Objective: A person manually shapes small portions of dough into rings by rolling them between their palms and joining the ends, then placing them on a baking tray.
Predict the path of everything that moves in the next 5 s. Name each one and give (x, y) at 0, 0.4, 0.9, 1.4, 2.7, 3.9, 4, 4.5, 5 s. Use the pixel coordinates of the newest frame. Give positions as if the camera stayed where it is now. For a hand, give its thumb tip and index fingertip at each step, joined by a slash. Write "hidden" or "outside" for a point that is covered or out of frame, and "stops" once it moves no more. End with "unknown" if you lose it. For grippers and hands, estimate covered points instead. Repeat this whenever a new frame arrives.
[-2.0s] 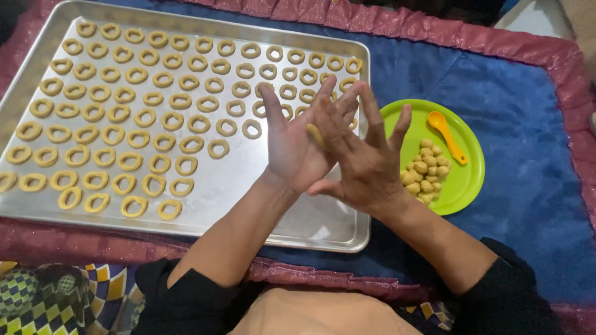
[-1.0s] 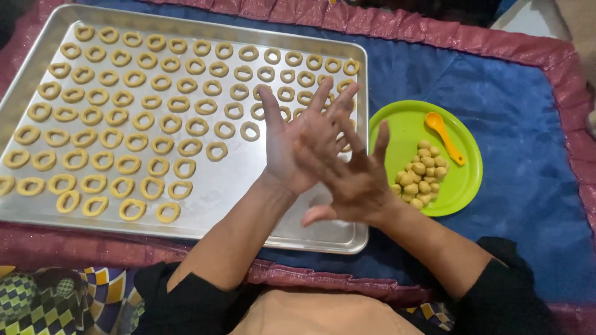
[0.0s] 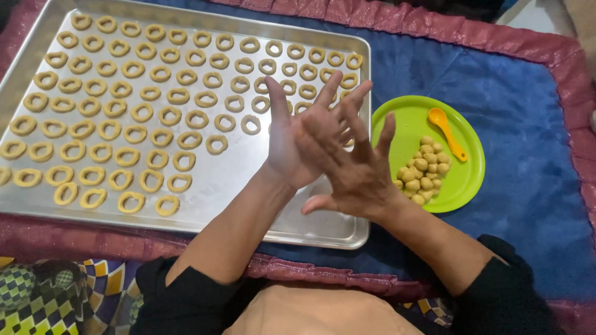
small yellow dough piece: (305, 138) (308, 138) (314, 137) (317, 135) (323, 129) (329, 111) (322, 108) (285, 113) (247, 135)
left hand: (267, 81)/(341, 70) (269, 82)/(344, 71) (270, 83)/(347, 73) (269, 81)/(347, 73) (269, 79)/(356, 72) (314, 92)/(308, 82) (306, 95)/(298, 85) (281, 116)/(277, 103) (247, 127)/(242, 123)
right hand: (299, 211)/(298, 134) (300, 215)/(300, 135) (303, 204)/(311, 117) (305, 198)/(315, 111) (308, 185)/(321, 94) (344, 122)/(345, 115) (352, 115)/(337, 104) (289, 111)/(293, 96) (250, 127)/(252, 121)

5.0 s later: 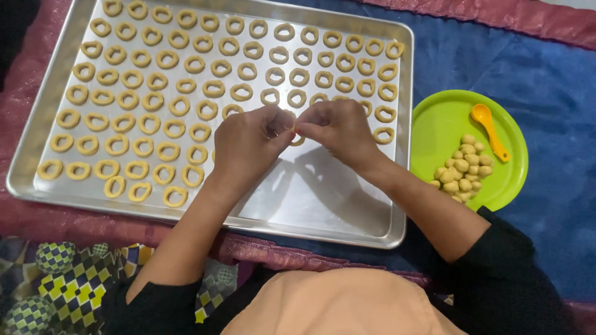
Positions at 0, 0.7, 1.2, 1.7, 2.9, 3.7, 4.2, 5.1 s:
small yellow dough piece: (296, 139) (282, 144) stops
small yellow dough piece: hidden hidden hidden hidden (397, 139) (391, 131) stops
left hand: (294, 130)/(289, 125) (279, 141)/(274, 139) (307, 132)/(308, 122) (417, 191)/(421, 175) (380, 71)/(433, 68) (345, 78)/(407, 52) (339, 75)/(412, 57) (340, 73)/(413, 65)
right hand: (295, 128)/(298, 121) (290, 134)/(287, 136) (485, 145)/(475, 140) (450, 166)/(473, 138) (388, 151)/(395, 138) (381, 205)/(387, 119) (378, 192)/(392, 106) (371, 191)/(386, 109)

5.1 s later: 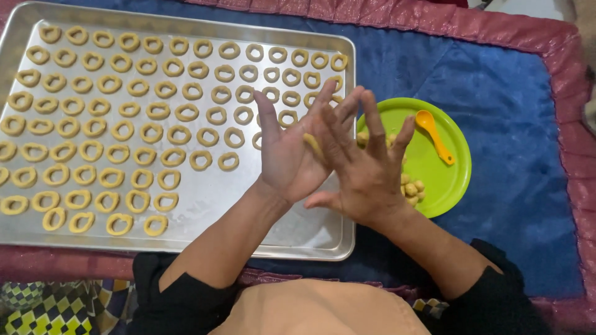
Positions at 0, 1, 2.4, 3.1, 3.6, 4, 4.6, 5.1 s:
small yellow dough piece: (314, 145) (300, 156) (323, 156) (305, 150) (310, 145) (309, 152) (316, 149) (303, 165)
left hand: (258, 94)/(337, 80) (267, 98)/(339, 83) (267, 93)/(363, 89) (263, 94)/(341, 80) (265, 92)/(345, 83) (268, 92)/(348, 84) stops
right hand: (301, 207)/(310, 125) (295, 236)/(295, 156) (333, 198)/(332, 106) (303, 224)/(304, 140) (305, 210)/(307, 125) (303, 223)/(300, 141) (311, 210)/(311, 124) (294, 242)/(286, 167)

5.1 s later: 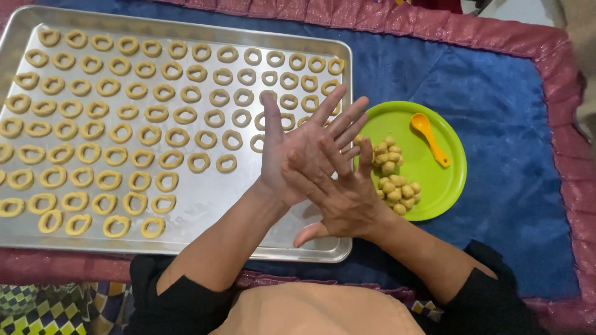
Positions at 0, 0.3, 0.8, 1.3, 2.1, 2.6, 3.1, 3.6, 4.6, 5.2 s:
small yellow dough piece: (300, 167) (300, 169) (326, 151) (342, 123) (336, 129) (330, 133) (213, 170) (183, 191) (194, 185) (194, 185)
small yellow dough piece: hidden hidden hidden hidden hidden hidden hidden hidden (361, 138) (371, 117)
left hand: (268, 94)/(345, 87) (269, 97)/(347, 88) (290, 104)/(361, 100) (339, 118)/(344, 120) (320, 103)/(320, 105) (335, 121)/(331, 118) (217, 170)/(214, 147) (179, 191)/(176, 173) (287, 139)/(283, 119) (317, 96)/(348, 96)
right hand: (291, 244)/(283, 169) (291, 242)/(284, 164) (315, 161)/(317, 143) (349, 133)/(352, 108) (361, 117)/(353, 106) (331, 121)/(333, 113) (224, 158)/(223, 146) (190, 179)/(189, 174) (366, 130)/(364, 127) (368, 123)/(373, 110)

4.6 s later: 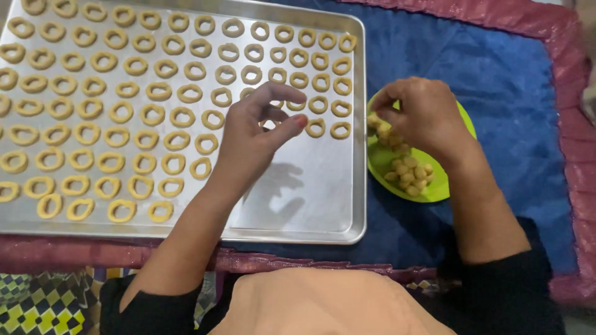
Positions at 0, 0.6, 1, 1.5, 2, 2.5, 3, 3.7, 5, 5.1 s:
small yellow dough piece: (374, 119) (385, 98) (321, 127) (334, 119) (328, 119) (309, 141) (312, 144) (338, 135) (323, 132) (317, 145)
left hand: (305, 118)/(300, 98) (335, 73)/(364, 74) (272, 66)/(344, 46) (275, 70)/(349, 51) (267, 69)/(346, 50) (268, 73)/(343, 53) (269, 66)/(346, 49) (279, 70)/(364, 57) (284, 70)/(359, 59) (282, 70)/(357, 60)
right hand: (380, 110)/(378, 107) (382, 104)/(387, 90) (315, 207)/(312, 129) (324, 187)/(335, 106) (317, 186)/(330, 106) (309, 217)/(307, 142) (314, 226)/(301, 151) (341, 177)/(350, 82) (318, 207)/(322, 118) (310, 220)/(304, 148)

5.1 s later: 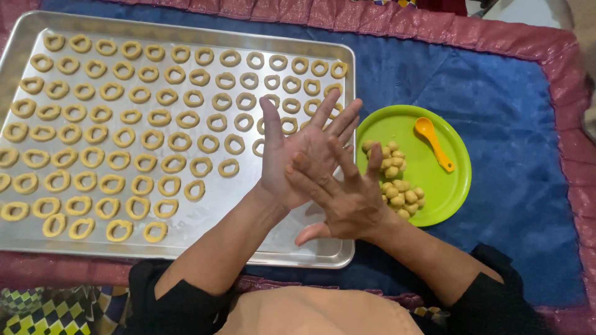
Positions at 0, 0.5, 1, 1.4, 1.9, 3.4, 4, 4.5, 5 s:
small yellow dough piece: (300, 169) (324, 163) (300, 173) (309, 154) (314, 160) (344, 135) (335, 144) (248, 162) (187, 209)
left hand: (264, 100)/(340, 88) (268, 97)/(358, 89) (267, 99)/(341, 89) (263, 99)/(343, 87) (262, 100)/(348, 88) (337, 127)/(335, 119) (335, 140)/(339, 130) (243, 165)/(239, 140) (176, 212)/(176, 190)
right hand: (293, 243)/(287, 172) (320, 202)/(326, 114) (291, 247)/(286, 171) (297, 220)/(308, 138) (299, 218)/(311, 133) (357, 127)/(356, 117) (337, 141)/(341, 127) (255, 154)/(253, 150) (194, 200)/(195, 196)

